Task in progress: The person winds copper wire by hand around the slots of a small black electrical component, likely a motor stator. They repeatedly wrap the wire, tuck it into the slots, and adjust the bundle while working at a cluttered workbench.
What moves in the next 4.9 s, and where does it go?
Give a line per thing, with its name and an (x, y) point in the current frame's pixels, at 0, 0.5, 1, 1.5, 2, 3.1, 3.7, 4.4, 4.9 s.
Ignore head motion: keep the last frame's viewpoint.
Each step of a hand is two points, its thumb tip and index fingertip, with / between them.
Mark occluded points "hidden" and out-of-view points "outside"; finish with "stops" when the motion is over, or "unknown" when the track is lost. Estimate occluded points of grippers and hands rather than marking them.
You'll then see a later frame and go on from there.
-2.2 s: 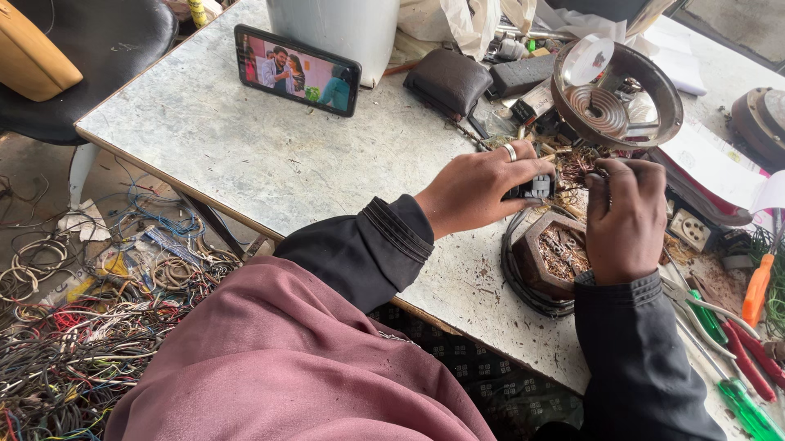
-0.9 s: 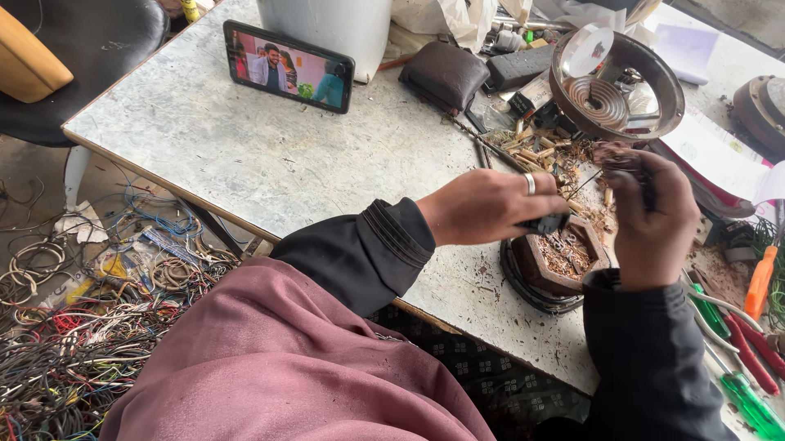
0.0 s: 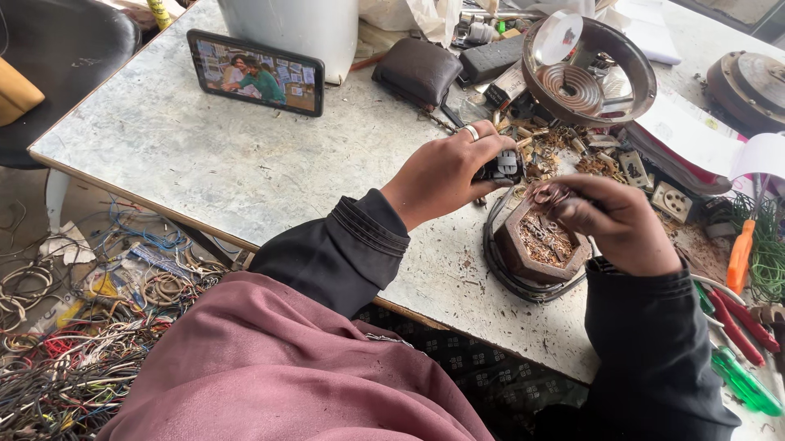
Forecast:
black motor stator: (499, 167) (520, 208) (499, 176) (517, 188) (512, 184) (490, 174) (493, 178) (517, 206) (525, 213)
bundle of copper wire: (551, 196) (560, 160) (540, 209) (575, 163) (548, 209) (518, 205) (542, 187) (591, 181) (606, 200)
left hand: (497, 187)/(510, 139) (515, 223)/(537, 181) (501, 165)/(523, 148) (516, 200)/(534, 153) (503, 173)/(527, 153) (500, 191)/(496, 144) (514, 202)/(510, 156) (519, 245)/(520, 199) (526, 217)/(523, 168)
right hand: (566, 208)/(551, 185) (572, 166)/(573, 156) (539, 218)/(542, 209) (598, 165)/(573, 160) (559, 215)/(558, 204) (495, 229)/(514, 165) (522, 192)/(536, 164) (587, 176)/(593, 149) (602, 210)/(606, 185)

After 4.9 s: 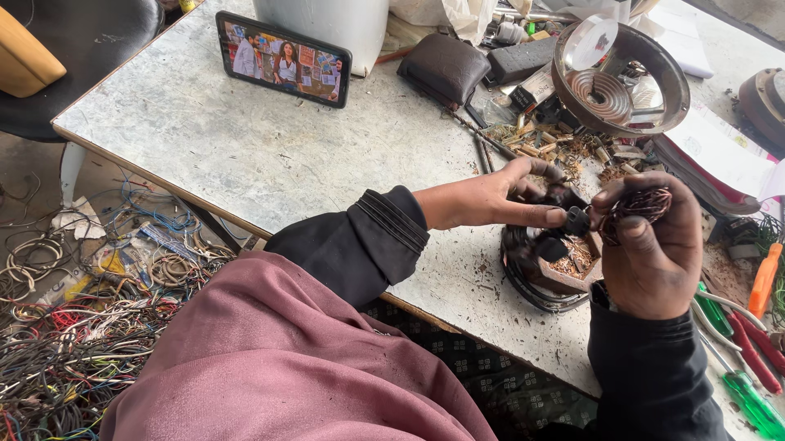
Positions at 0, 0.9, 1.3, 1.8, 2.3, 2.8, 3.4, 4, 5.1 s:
black motor stator: (548, 217) (541, 189) (527, 174) (531, 169) (528, 163) (535, 172) (559, 192) (526, 174) (532, 173)
bundle of copper wire: (638, 208) (642, 184) (586, 185) (567, 179) (558, 189) (598, 175) (599, 166) (559, 215) (574, 196)
left hand: (551, 221)/(548, 172) (545, 184)/(531, 177) (542, 184)/(521, 158) (544, 186)/(521, 153) (533, 183)/(524, 136) (529, 191)/(539, 149) (544, 198)/(554, 177) (530, 191)/(524, 149) (529, 185)/(540, 138)
right hand: (633, 219)/(638, 193) (636, 191)/(654, 148) (572, 191)/(600, 172) (558, 194)/(583, 159) (546, 204)/(579, 180) (612, 187)/(600, 179) (588, 176)/(619, 175) (565, 206)/(573, 211) (603, 201)/(563, 202)

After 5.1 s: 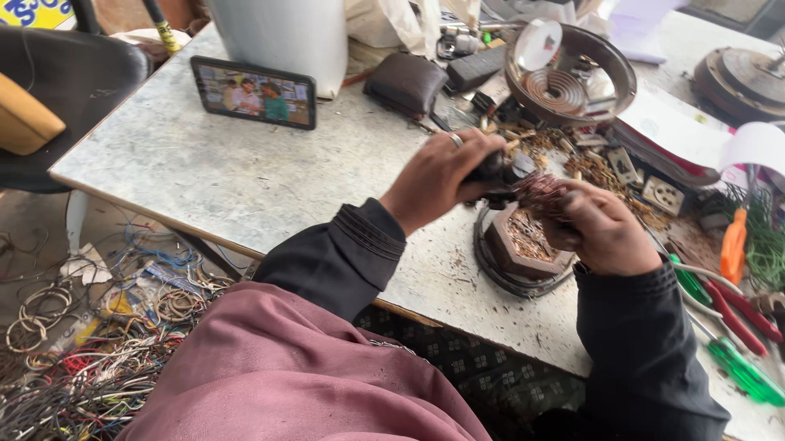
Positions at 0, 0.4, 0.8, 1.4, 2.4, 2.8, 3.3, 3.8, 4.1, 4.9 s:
black motor stator: (500, 175) (499, 189) (516, 190) (495, 206) (494, 179) (497, 192) (503, 158) (521, 202) (528, 217) (532, 228)
bundle of copper wire: (542, 194) (542, 184) (569, 167) (548, 216) (518, 214) (546, 194) (614, 162) (586, 174) (585, 179) (570, 183)
left hand: (500, 187)/(504, 142) (506, 201)/(506, 155) (513, 214)/(520, 171) (507, 196)/(512, 181) (511, 181)/(492, 146) (510, 203)/(503, 170) (513, 175)/(502, 139) (515, 225)/(521, 179) (515, 238)/(535, 197) (519, 244)/(540, 211)
right hand: (567, 195)/(534, 200) (556, 187)/(548, 162) (560, 181)/(577, 154) (535, 229)/(562, 186) (506, 231)/(519, 190) (534, 206)/(548, 179) (613, 173)/(610, 162) (589, 174)/(579, 172) (585, 183)/(582, 173) (566, 181)/(560, 176)

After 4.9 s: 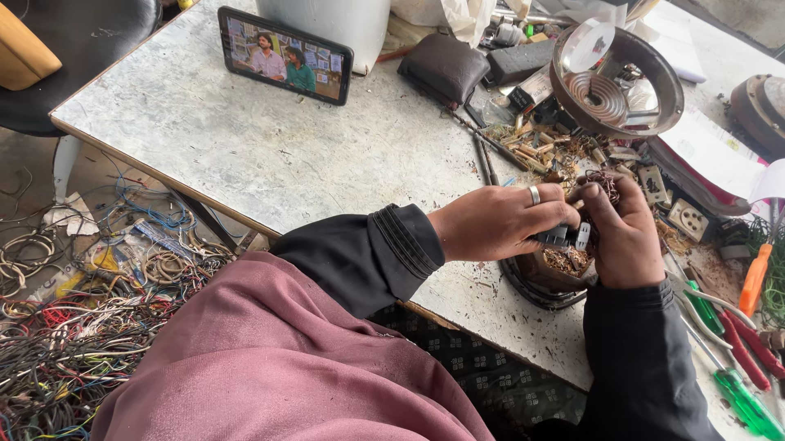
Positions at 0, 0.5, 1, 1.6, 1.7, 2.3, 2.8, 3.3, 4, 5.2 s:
black motor stator: (562, 234) (556, 221) (543, 187) (560, 221) (559, 219) (562, 220) (533, 180) (539, 189) (533, 190) (548, 220)
bundle of copper wire: (601, 191) (606, 191) (601, 188) (617, 200) (614, 200) (609, 192) (601, 180) (604, 179) (617, 187) (722, 169)
left hand: (544, 249)/(574, 218) (538, 240)/(569, 202) (545, 206)/(549, 167) (554, 242)/(571, 202) (548, 241)/(569, 199) (543, 241)/(566, 208) (548, 177)/(538, 154) (552, 183)/(543, 155) (552, 198)/(548, 167) (552, 240)/(567, 208)
right hand: (598, 188)/(591, 182) (593, 188)/(593, 183) (628, 199)/(609, 161) (602, 208)/(601, 174) (598, 204)/(611, 168) (585, 191)/(601, 159) (565, 212)/(614, 146) (608, 189)/(611, 153) (591, 196)/(621, 162) (703, 179)/(731, 155)

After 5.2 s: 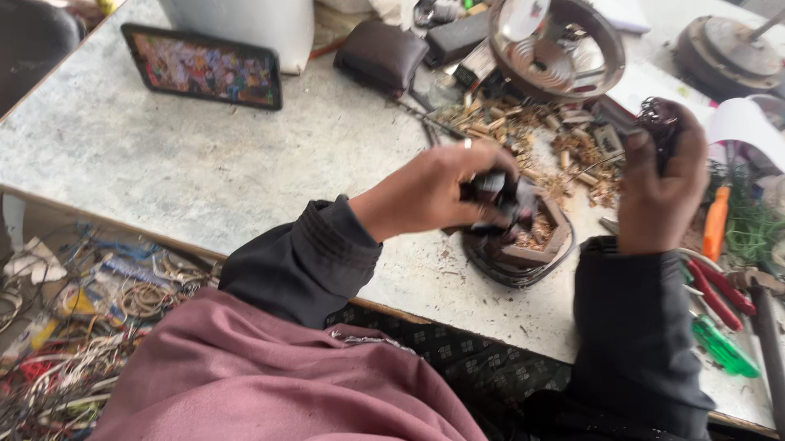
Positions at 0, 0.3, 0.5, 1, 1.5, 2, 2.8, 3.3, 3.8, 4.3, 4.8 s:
black motor stator: (497, 200) (439, 104) (440, 101) (489, 187) (421, 95) (415, 99) (445, 141) (476, 169) (490, 189) (462, 160) (483, 184)
bundle of copper wire: (656, 125) (631, 129) (607, 159) (679, 129) (570, 174) (548, 212) (607, 188) (595, 228) (582, 214) (569, 200) (613, 204)
left hand: (503, 220)/(513, 185) (457, 100)/(434, 66) (455, 109)/(434, 71) (504, 205)/(510, 169) (439, 87)/(416, 57) (438, 91)/(415, 59) (461, 135)/(448, 114) (492, 174)/(476, 136) (497, 212)/(504, 179) (468, 168)/(474, 146) (497, 194)/(492, 156)
right hand: (643, 137)/(666, 110) (624, 143)/(639, 120) (612, 167)/(615, 142) (694, 135)/(677, 133) (562, 179)/(554, 172) (541, 201)/(540, 176) (596, 200)/(606, 162) (511, 186)/(514, 174) (547, 161)/(546, 156) (586, 160)/(574, 156) (536, 177)/(524, 151)

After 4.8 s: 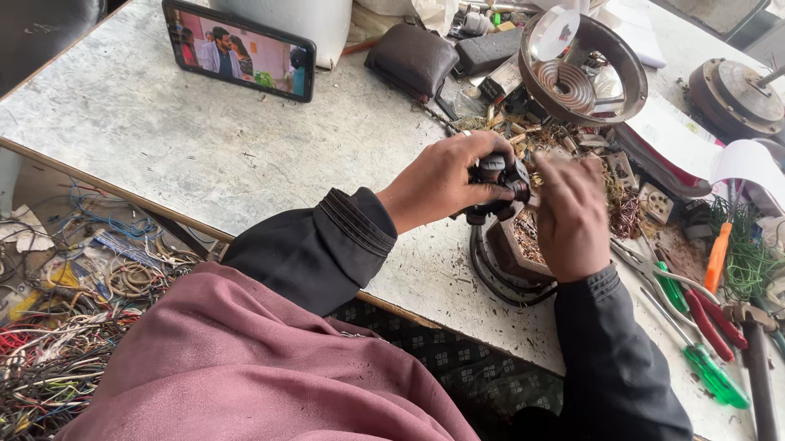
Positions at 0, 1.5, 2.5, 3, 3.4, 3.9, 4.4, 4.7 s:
black motor stator: (495, 186) (493, 197) (483, 184) (481, 188) (464, 123) (478, 159) (493, 180) (475, 160)
bundle of copper wire: (626, 214) (657, 230) (646, 233) (674, 245) (686, 238) (685, 228) (682, 235) (691, 234)
left hand: (508, 197)/(506, 159) (498, 211)/(508, 171) (501, 194)/(499, 158) (500, 205)/(502, 177) (478, 131)/(465, 97) (497, 163)/(483, 128) (505, 192)/(509, 161) (487, 172)/(487, 136)
right hand: (548, 182)/(538, 156) (568, 173)/(562, 170) (559, 173)/(560, 134) (577, 185)/(571, 184) (582, 176)/(577, 171) (519, 194)/(520, 179) (545, 200)/(538, 188) (589, 174)/(583, 172)

